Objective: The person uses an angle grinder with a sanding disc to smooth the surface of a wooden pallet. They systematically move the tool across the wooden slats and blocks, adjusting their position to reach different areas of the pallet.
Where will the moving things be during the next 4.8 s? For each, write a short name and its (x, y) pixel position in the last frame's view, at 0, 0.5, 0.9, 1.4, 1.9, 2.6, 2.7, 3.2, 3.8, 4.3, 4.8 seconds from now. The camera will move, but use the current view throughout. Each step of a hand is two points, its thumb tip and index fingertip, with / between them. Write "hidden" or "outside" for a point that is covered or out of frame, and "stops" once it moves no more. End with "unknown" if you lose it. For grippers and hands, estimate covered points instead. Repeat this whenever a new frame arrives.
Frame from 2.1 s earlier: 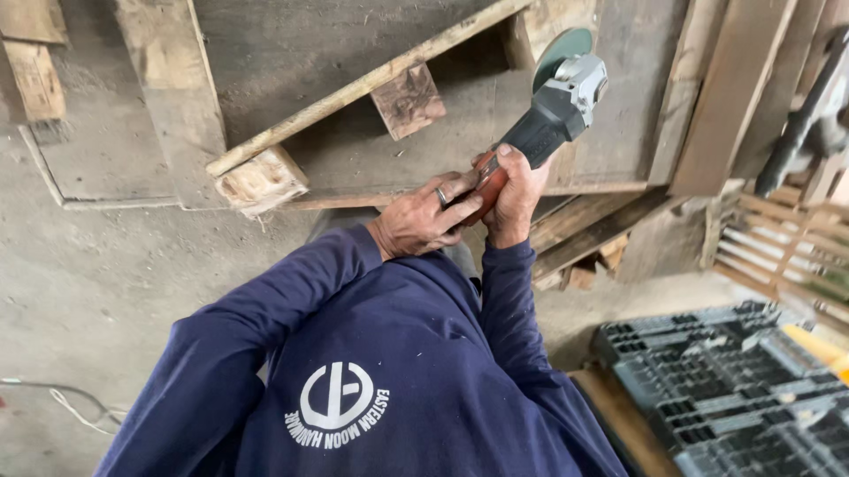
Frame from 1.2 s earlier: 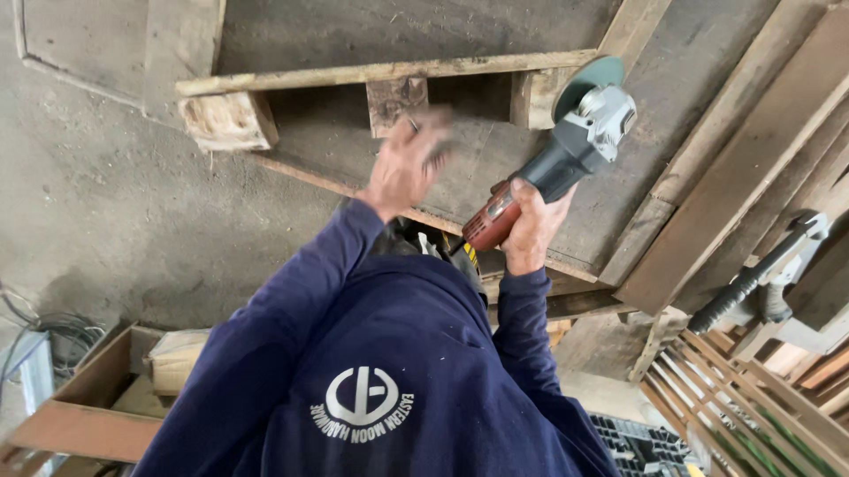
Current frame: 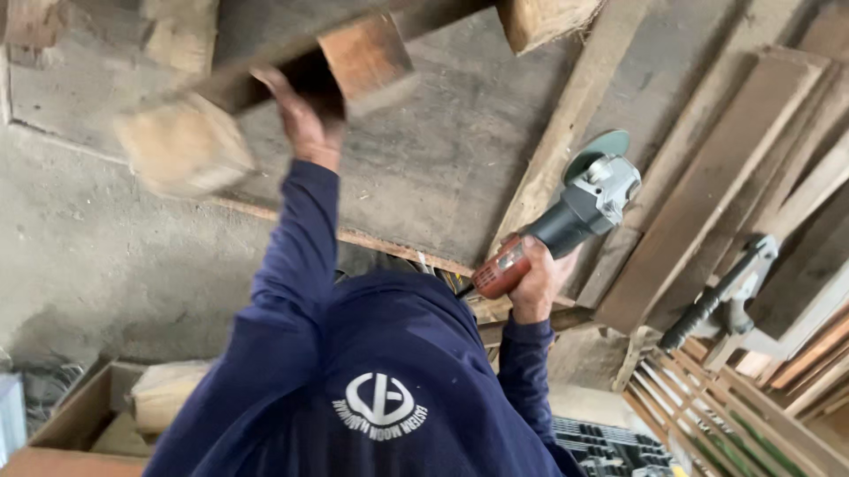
angle grinder with green sanding disc: (560, 227) (521, 217) (517, 235) (516, 238) (529, 259) (462, 246) (449, 249) (438, 266) (459, 233) (496, 267) (513, 268)
wooden pallet slat with three blocks: (338, 46) (396, 96) (397, 90) (367, 150) (386, 169) (358, 103) (355, 107) (364, 109) (346, 110) (357, 110) (367, 96)
left hand: (255, 68)/(281, 40) (368, 163)/(349, 152) (422, 158)/(404, 59) (378, 210)/(378, 128) (393, 227)/(401, 152) (372, 171)/(365, 92) (362, 173)/(352, 81) (369, 180)/(361, 84) (393, 170)/(393, 77) (462, 101)/(472, 86) (470, 101)/(484, 73)
right hand: (531, 239)/(555, 220) (490, 241)/(514, 213) (487, 251)/(515, 229) (488, 250)/(511, 233) (504, 276)/(521, 252) (431, 266)/(451, 245) (421, 266)/(440, 243) (409, 276)/(432, 256) (430, 245)/(448, 232) (470, 273)/(488, 263) (480, 284)/(510, 266)

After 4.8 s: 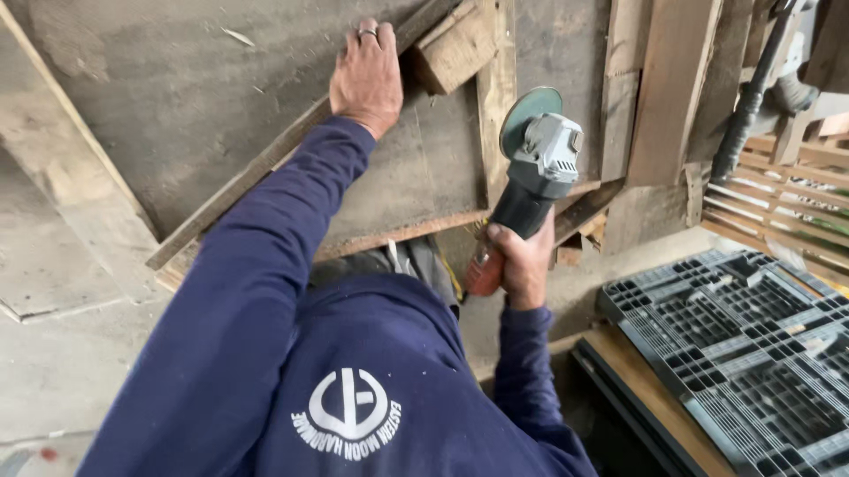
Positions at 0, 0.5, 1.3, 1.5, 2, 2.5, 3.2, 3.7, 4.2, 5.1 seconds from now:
angle grinder with green sanding disc: (523, 199) (499, 181) (465, 182) (422, 183) (393, 175) (435, 117) (486, 61) outside (520, 3) outside
wooden pallet slat with three blocks: (308, 130) (364, 133) stops
left hand: (389, 70)/(383, 35) (474, 278)/(478, 228) (466, 247)/(441, 198) (451, 215)/(445, 181) (421, 171)/(421, 156) (474, 119)/(471, 103) (525, 62)/(512, 43) outside outside outside
right hand: (499, 234)/(521, 197) (486, 211)/(493, 183) (452, 218)/(467, 172) (422, 224)/(431, 172) (408, 207)/(406, 144) (452, 152)/(456, 83) (499, 106)/(504, 31) (551, 41)/outside (552, 28)/outside outside

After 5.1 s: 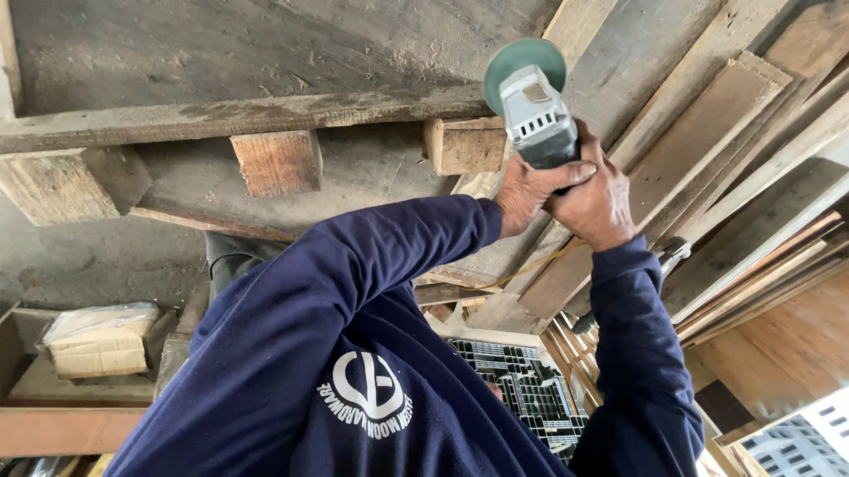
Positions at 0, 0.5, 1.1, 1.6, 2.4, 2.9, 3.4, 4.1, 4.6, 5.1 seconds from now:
angle grinder with green sanding disc: (545, 140) (536, 136) (521, 193) (490, 227) (490, 217) (485, 213) (483, 231) (492, 230) (483, 233) (478, 218)
left hand: (588, 170)/(581, 139) (577, 163)/(566, 134) (544, 236)/(541, 207) (512, 258)/(504, 247) (504, 243)/(492, 234) (500, 232)/(488, 227) (503, 255)/(492, 244) (508, 256)/(496, 249) (506, 260)/(497, 247) (494, 248)/(486, 235)
right hand: (540, 181)/(574, 119) (534, 174)/(560, 110) (485, 255)/(529, 193) (456, 283)/(490, 234) (451, 272)/(478, 229) (451, 266)/(485, 223) (447, 279)/(478, 239) (451, 278)/(482, 241) (450, 280)/(483, 237) (439, 276)/(471, 232)

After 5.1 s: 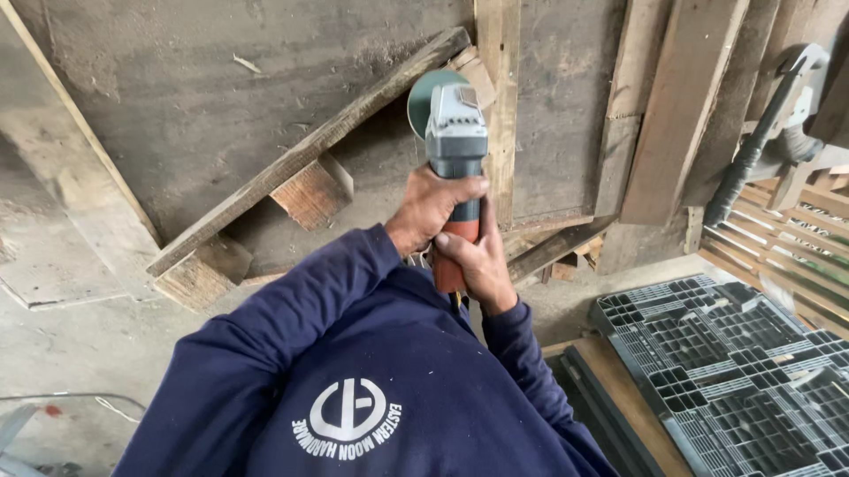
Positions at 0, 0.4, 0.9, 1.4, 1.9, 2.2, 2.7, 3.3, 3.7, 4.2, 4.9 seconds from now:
angle grinder with green sanding disc: (455, 172) (466, 179) (463, 191) (469, 172) (496, 158) (478, 172) (504, 161) (486, 160) (501, 175) (489, 190) (494, 191)
left hand: (481, 190)/(476, 183) (489, 196)/(484, 192) (492, 201)/(487, 194) (493, 191)/(489, 187) (513, 173)/(515, 163) (503, 182)/(504, 170) (527, 172)/(527, 159) (513, 160)/(517, 153) (526, 174)/(527, 164) (514, 198)/(514, 181) (520, 193)/(520, 179)
right hand: (441, 242)/(465, 188) (448, 246)/(474, 194) (452, 247)/(478, 193) (454, 242)/(479, 191) (478, 225)/(520, 161) (476, 234)/(507, 161) (490, 233)/(517, 161) (489, 226)/(500, 163) (496, 242)/(509, 183) (494, 253)/(506, 194) (504, 256)/(510, 191)

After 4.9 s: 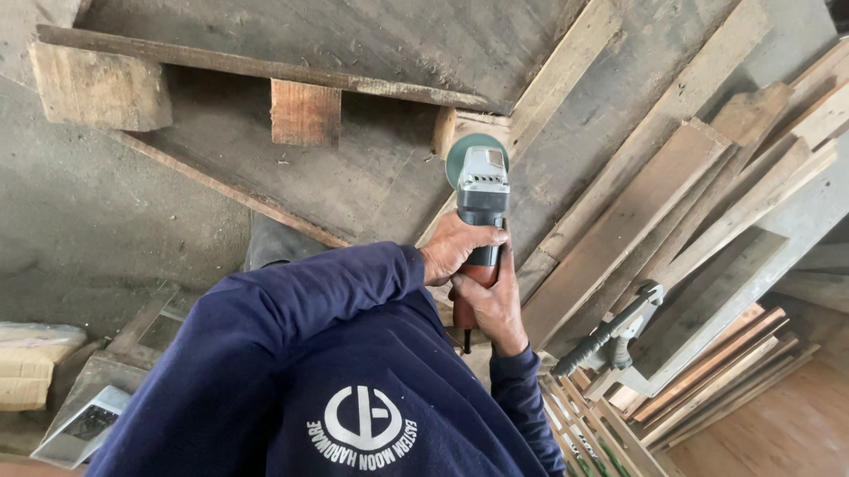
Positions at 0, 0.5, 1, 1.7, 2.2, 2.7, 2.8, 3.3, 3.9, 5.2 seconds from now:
angle grinder with green sanding disc: (480, 221) (474, 215) (478, 223) (327, 178) (319, 171) (305, 186) (307, 186) (311, 156) (298, 169) (288, 159)
left hand: (502, 236)/(501, 227) (495, 236)/(500, 224) (493, 243)/(494, 231) (350, 192)/(354, 188) (344, 191)/(347, 188) (334, 199)/(339, 197) (335, 201)/(340, 198) (334, 176)/(340, 177) (328, 179)/(334, 179) (307, 171)/(319, 162)
right hand: (456, 277)/(490, 230) (451, 269)/(493, 224) (439, 275)/(478, 235) (301, 252)/(353, 196) (287, 244)/(340, 191) (277, 250)/(331, 190) (274, 252)/(328, 191) (275, 231)/(326, 186) (264, 232)/(318, 175) (272, 232)/(322, 170)

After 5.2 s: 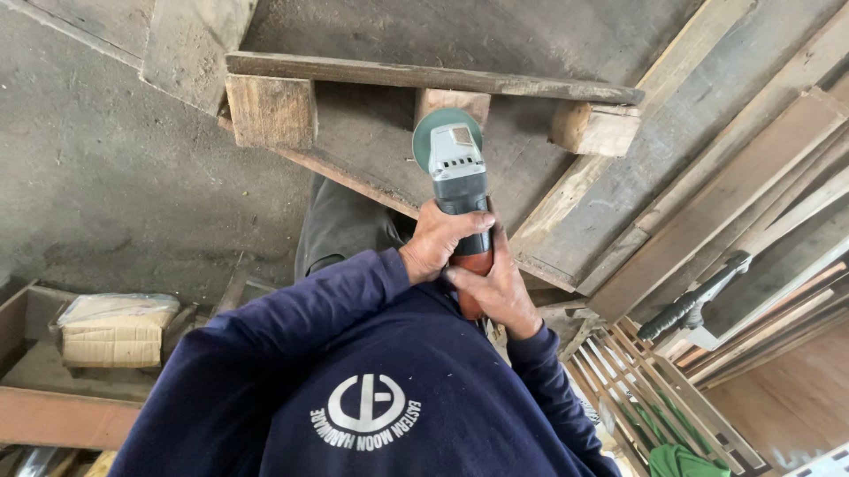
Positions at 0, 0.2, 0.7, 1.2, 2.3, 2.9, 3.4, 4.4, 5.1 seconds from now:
angle grinder with green sanding disc: (462, 203) (471, 186) (464, 217) (473, 196) (486, 190) (475, 214) (479, 208) (468, 217) (483, 219)
left hand: (489, 217)/(488, 205) (493, 211)/(492, 202) (493, 223)/(490, 214) (498, 215)/(495, 213) (508, 209)/(504, 208) (503, 226)/(500, 221) (500, 228)/(499, 217) (486, 239)/(485, 223) (503, 240)/(502, 225)
right hand: (451, 267)/(483, 209) (454, 263)/(479, 210) (452, 274)/(477, 216) (463, 271)/(484, 219) (472, 261)/(494, 208) (465, 275)/(490, 222) (458, 272)/(489, 218) (446, 275)/(483, 215) (460, 277)/(494, 223)

